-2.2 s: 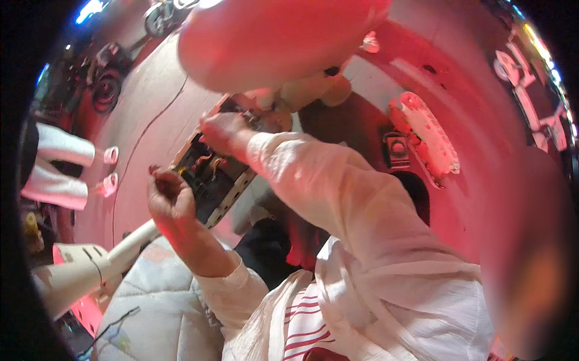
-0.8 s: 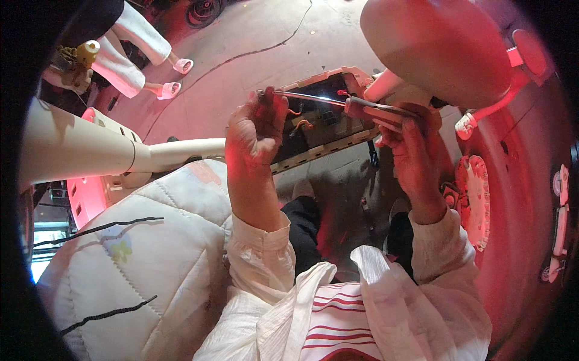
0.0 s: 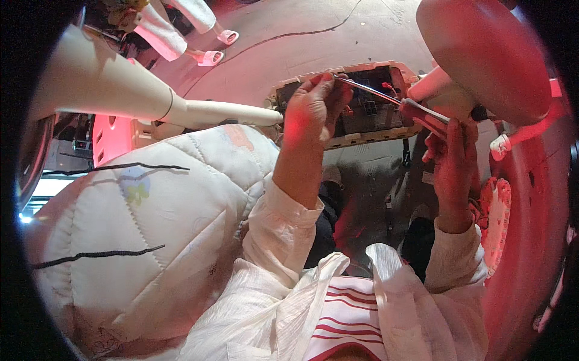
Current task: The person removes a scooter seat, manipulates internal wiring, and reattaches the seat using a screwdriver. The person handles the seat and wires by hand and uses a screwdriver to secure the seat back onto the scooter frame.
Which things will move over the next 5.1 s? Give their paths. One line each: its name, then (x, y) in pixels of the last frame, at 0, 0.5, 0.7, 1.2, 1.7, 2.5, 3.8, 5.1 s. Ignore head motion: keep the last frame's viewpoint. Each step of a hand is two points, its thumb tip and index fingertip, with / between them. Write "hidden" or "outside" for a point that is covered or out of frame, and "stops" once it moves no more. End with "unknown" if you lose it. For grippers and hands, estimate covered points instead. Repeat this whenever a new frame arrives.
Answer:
red-handled screwdriver: (401, 105) (376, 119) (346, 142) (318, 98) (305, 93) hidden hidden (438, 132)
left hand: (325, 77)/(333, 77) (319, 101)/(327, 102) (311, 138)/(316, 140) (307, 107)/(310, 112) (312, 111)/(310, 114) (326, 126)/(312, 115) (283, 113)/(290, 107) (293, 89)/(285, 89)
right hand: (455, 121)/(447, 116) (419, 129)/(414, 126) (366, 151)/(373, 140) (324, 100)/(331, 86) (306, 98)/(307, 86) (298, 102)/(291, 94) (289, 108)/(290, 95) (440, 149)/(446, 137)

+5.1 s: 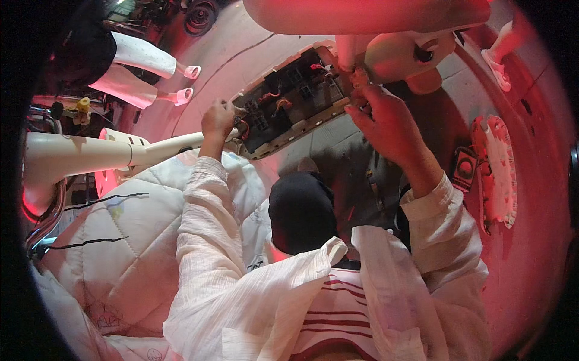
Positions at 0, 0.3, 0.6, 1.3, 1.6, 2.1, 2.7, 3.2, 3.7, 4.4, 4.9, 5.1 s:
left hand: (229, 103)/(226, 105) (231, 104)/(228, 98) (232, 107)/(219, 101) (235, 108)/(231, 101) (241, 108)/(235, 100) (239, 113)/(230, 115) (240, 115)/(235, 112) (239, 118)/(232, 121) (240, 118)/(230, 120) (233, 118)/(228, 115) (233, 115)/(229, 114) (246, 112)/(243, 113)
right hand: (352, 109)/(359, 93) (347, 107)/(357, 94) (343, 107)/(354, 97) (340, 111)/(348, 99) (339, 112)/(346, 99) (340, 112)/(348, 100) (334, 117)/(347, 107) (336, 123)/(344, 109) (338, 130)/(343, 113) (340, 133)/(345, 116) (334, 137)/(339, 122) (328, 142)/(334, 132)

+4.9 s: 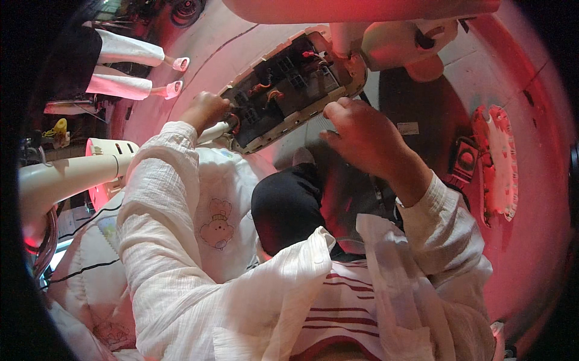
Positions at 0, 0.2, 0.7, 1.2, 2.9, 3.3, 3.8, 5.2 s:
beige scooter deck cover: (498, 162) (498, 162) (498, 162) (498, 162) (499, 159) (496, 153) (495, 152) (510, 206)
black multimeter with leads: (465, 158) (465, 158) (465, 158) (465, 158) (465, 158) (465, 158) (454, 160) (449, 169)
left hand: (219, 111)/(216, 111) (233, 108)/(230, 109) (212, 111)/(205, 111) (215, 119)/(206, 117) (289, 121)/(290, 120) (284, 126)/(285, 125) (286, 133)/(287, 130) (310, 155)/(314, 146)
right hand: (329, 135)/(334, 118) (323, 140)/(329, 128) (305, 135)/(308, 126) (310, 131)/(313, 125) (470, 129)/(480, 126) (475, 122)/(473, 120) (450, 169)/(446, 165) (525, 243)/(511, 252)

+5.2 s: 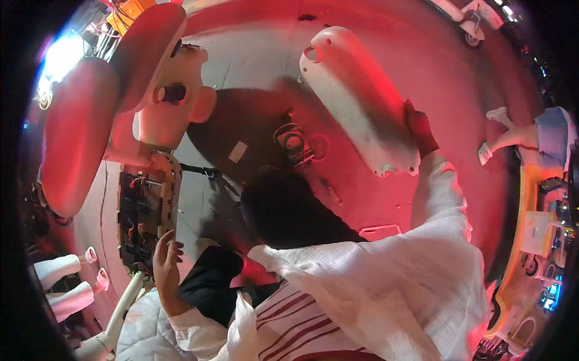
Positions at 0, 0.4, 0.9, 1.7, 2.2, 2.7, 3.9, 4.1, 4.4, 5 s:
beige scooter deck cover: (360, 101) (358, 80) (169, 119) (197, 252) (204, 241) (207, 222) (184, 203) (191, 198) (192, 208) (151, 258)
left hand: (173, 242)/(174, 233) (166, 250)/(168, 239) (184, 258)/(153, 232) (199, 318)/(192, 298) (199, 298)/(195, 283) (197, 288)/(191, 271) (147, 291)/(138, 255) (137, 271)/(131, 240) (132, 281)/(135, 270) (174, 341)/(168, 337)
right hand: (406, 102)/(407, 121) (426, 87)/(422, 98) (295, 0)/(282, 21) (219, 194)/(225, 202) (227, 182)/(233, 193) (238, 177)/(235, 172) (253, 136)/(222, 144) (258, 135)/(230, 136) (240, 175)/(218, 164) (179, 182)/(162, 194)

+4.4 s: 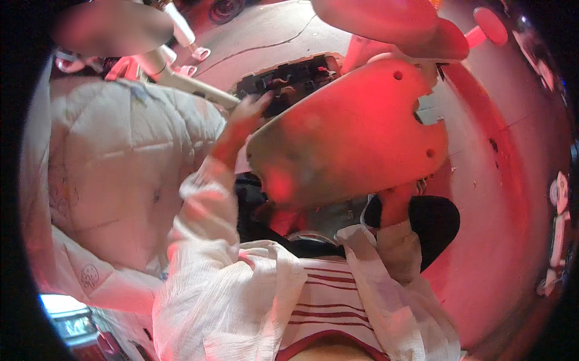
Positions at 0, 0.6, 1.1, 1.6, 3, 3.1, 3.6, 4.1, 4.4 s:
beige scooter deck cover: (348, 135) (281, 108) (279, 85) (284, 82) (294, 88) (300, 91) (294, 86) (294, 92) (296, 91)
left hand: (274, 95)/(272, 97) (208, 152)/(206, 145) (195, 100)/(186, 96) (207, 90)/(203, 86) (251, 116)/(249, 126) (252, 117)/(250, 127) (253, 116)/(251, 123) (253, 132)/(249, 130) (254, 122)/(255, 126)
right hand: (409, 166)/(402, 145) (356, 116)/(338, 104) (337, 102)/(325, 94) (351, 97)/(335, 87) (337, 98)/(347, 91) (320, 89)/(330, 73) (296, 78)/(297, 59) (239, 88)/(235, 76) (241, 84)/(237, 72)

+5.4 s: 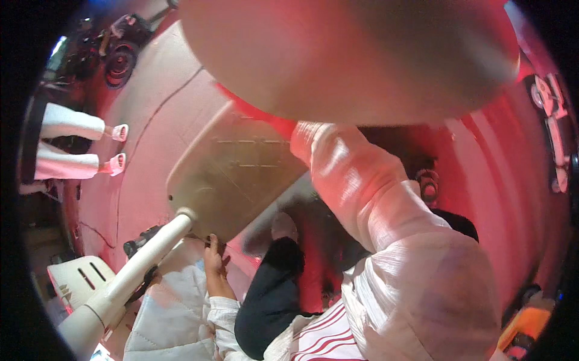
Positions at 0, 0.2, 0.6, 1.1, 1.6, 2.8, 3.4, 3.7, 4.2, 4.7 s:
beige scooter deck cover: (249, 167) (232, 170) (245, 166) (243, 163) (259, 161) (256, 159) (260, 171) (264, 168) (258, 164) (244, 178)
left hand: (212, 235)/(216, 237) (211, 242)/(215, 240) (194, 230)/(199, 219) (196, 222)/(199, 218) (217, 225)/(209, 225) (194, 232)/(194, 231) (192, 237)/(196, 237) (195, 234)/(197, 232) (190, 229)/(194, 227) (190, 242)/(192, 245)
right hand: (222, 118)/(231, 75) (252, 119)/(258, 86) (276, 126)/(279, 95) (243, 137)/(241, 99) (174, 193)/(164, 167) (326, 190)/(324, 175) (326, 213)/(328, 203) (317, 202)/(314, 193) (348, 221)/(349, 210) (350, 238)/(353, 229)

